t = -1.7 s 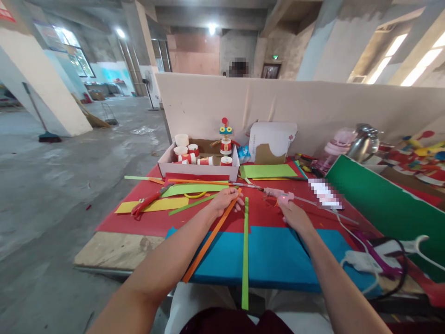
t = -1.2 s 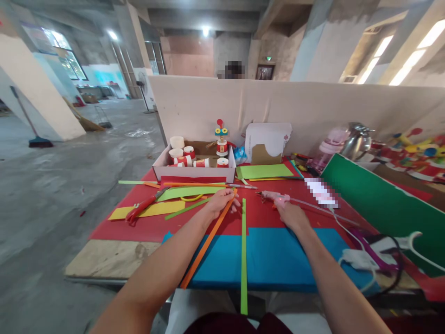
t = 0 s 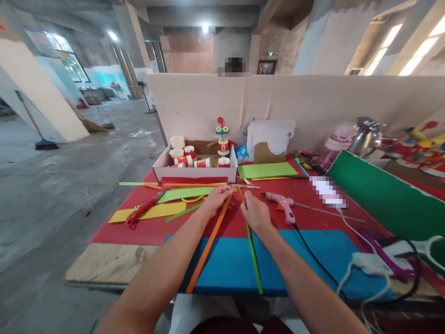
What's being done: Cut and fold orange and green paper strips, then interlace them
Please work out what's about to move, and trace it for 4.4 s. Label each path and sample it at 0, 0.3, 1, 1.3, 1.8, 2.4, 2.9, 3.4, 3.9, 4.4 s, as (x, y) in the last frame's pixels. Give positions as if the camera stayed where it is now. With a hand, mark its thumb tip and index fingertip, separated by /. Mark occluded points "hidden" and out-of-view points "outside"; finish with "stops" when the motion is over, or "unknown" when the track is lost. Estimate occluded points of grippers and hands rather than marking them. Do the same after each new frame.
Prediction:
orange paper strip: (212, 238) (220, 246) (223, 247) (222, 248) (229, 246) (219, 241) (216, 244) (215, 245) (212, 245) (210, 244)
green paper strip: (251, 241) (249, 246) (238, 248) (238, 249) (248, 243) (268, 240) stops
pink hot glue gun: (282, 202) (282, 202) (283, 200) (290, 198) stops
left hand: (236, 190)/(236, 192) (241, 195)/(238, 199) (240, 197)/(239, 200) (240, 197)/(239, 201) (243, 193)/(242, 196) (239, 191)/(233, 194) (241, 195)/(236, 198) (242, 198)/(239, 200) stops
right hand: (245, 203)/(244, 201) (239, 206)/(237, 203) (285, 211)/(290, 206) (291, 206)/(298, 204) (242, 188)/(239, 191) (242, 191)/(243, 194) (237, 194)/(243, 198) stops

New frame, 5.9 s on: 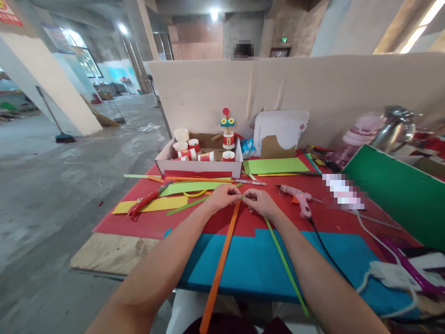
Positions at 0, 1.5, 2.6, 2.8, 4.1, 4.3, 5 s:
orange paper strip: (225, 255) (292, 190) (288, 184) (289, 184) (200, 185) (211, 177) (210, 175)
green paper strip: (280, 250) (250, 156) (240, 163) (240, 163) (243, 163) stops
left hand: (240, 197)/(240, 198) (252, 185)/(246, 190) (253, 189)/(246, 191) stops
right hand: (237, 199)/(243, 200) (249, 186)/(248, 189) (248, 190)/(251, 189) (248, 190)/(250, 191) (247, 191)/(249, 190) (249, 189)/(251, 189) (246, 190)/(249, 193)

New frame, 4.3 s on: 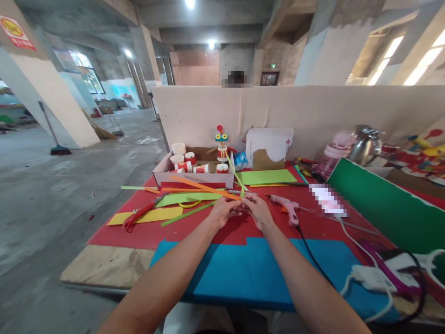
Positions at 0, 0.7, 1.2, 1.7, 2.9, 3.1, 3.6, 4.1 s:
orange paper strip: (204, 187) (204, 185) (203, 186) (214, 179) (224, 176) (222, 174) (228, 176) (233, 174)
green paper strip: (235, 174) (236, 175) (236, 175) (237, 176) (266, 195) stops

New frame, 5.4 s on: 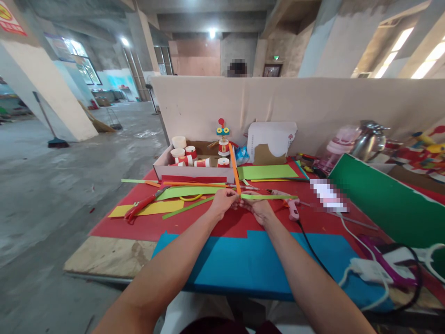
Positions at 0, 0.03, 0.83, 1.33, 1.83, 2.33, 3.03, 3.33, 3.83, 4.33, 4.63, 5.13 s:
orange paper strip: (235, 168) (235, 168) (241, 175) (242, 175) (252, 182) (268, 178) (282, 184) (282, 189) (282, 190) (282, 190) (282, 190) (277, 184)
green paper strip: (268, 197) (270, 198) (199, 184) (196, 190) (198, 188) (223, 167) (231, 171) stops

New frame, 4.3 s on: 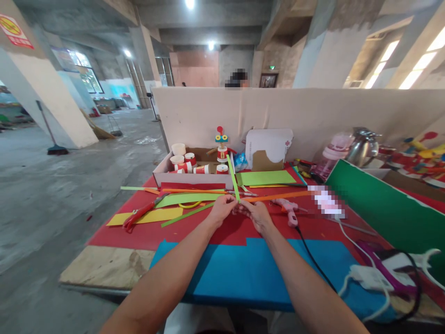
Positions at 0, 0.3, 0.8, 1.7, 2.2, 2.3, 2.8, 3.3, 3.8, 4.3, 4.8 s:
orange paper strip: (280, 196) (280, 196) (275, 190) (222, 209) (199, 196) (199, 195) (202, 188) (210, 181) (224, 175) (225, 170) (228, 164)
green paper strip: (234, 177) (233, 177) (232, 178) (236, 176) (239, 184) (240, 183) (241, 185) (249, 187) (259, 191) (271, 189) (273, 204)
right hand: (238, 200)/(240, 203) (238, 200)/(240, 203) (237, 200)/(241, 201) (239, 199)/(242, 201) (241, 194)/(242, 200) (238, 197)/(241, 201) (237, 201)/(241, 203) (238, 199)/(241, 199) (238, 199)/(242, 200) (246, 198)/(248, 195) (237, 202)/(241, 203)

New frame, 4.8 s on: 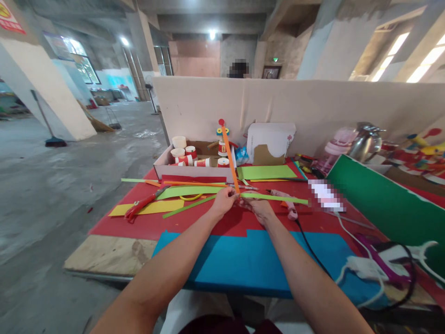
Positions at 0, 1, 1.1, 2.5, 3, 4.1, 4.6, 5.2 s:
orange paper strip: (230, 158) (244, 164) (244, 166) (268, 174) (279, 180) (282, 194) (287, 198) (288, 194)
green paper strip: (275, 198) (204, 187) (201, 184) (223, 173) (230, 172) (235, 170) stops

